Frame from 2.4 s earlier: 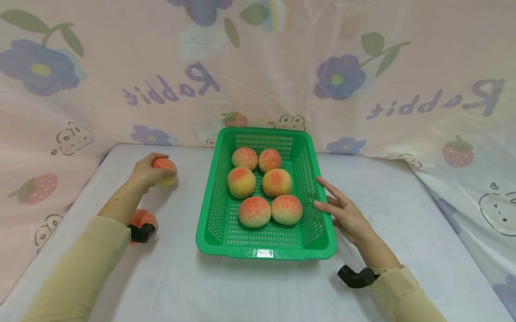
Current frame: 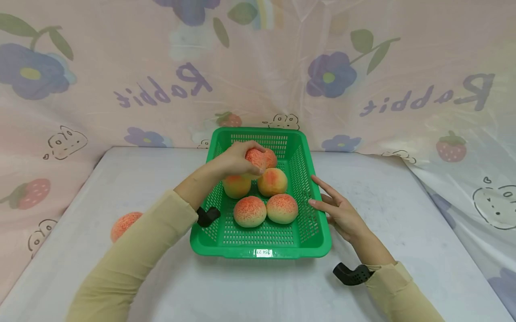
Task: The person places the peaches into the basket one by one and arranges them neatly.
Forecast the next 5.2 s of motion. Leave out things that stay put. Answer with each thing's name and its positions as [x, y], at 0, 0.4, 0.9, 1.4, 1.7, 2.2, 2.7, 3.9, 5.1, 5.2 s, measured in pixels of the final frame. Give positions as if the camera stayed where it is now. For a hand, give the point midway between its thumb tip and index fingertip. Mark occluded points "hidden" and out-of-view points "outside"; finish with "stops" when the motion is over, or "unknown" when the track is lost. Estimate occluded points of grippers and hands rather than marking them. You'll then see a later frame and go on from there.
left hand: [266, 162] [267, 159] [263, 153] [252, 139] [244, 133] [228, 133] [203, 146] [148, 191] [138, 221] [139, 221]

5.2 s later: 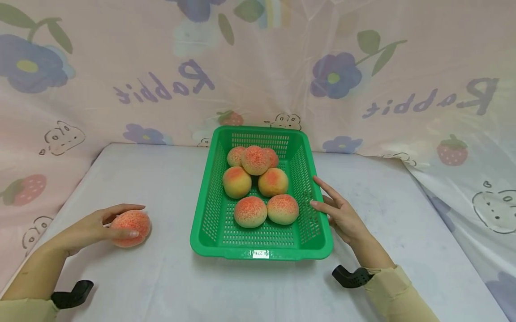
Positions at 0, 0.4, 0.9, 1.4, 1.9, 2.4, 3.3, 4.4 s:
reddish peach: [130, 228] [128, 227] [131, 209] [136, 192] [156, 177] [177, 165] [212, 152] [260, 172]
left hand: [138, 220] [136, 217] [136, 199] [141, 183] [160, 167] [184, 155] [221, 143] [274, 170]

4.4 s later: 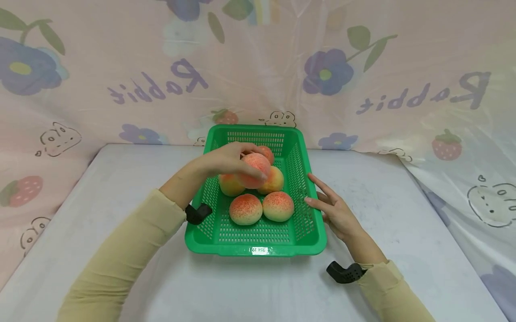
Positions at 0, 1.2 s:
reddish peach: [253, 170] [259, 186]

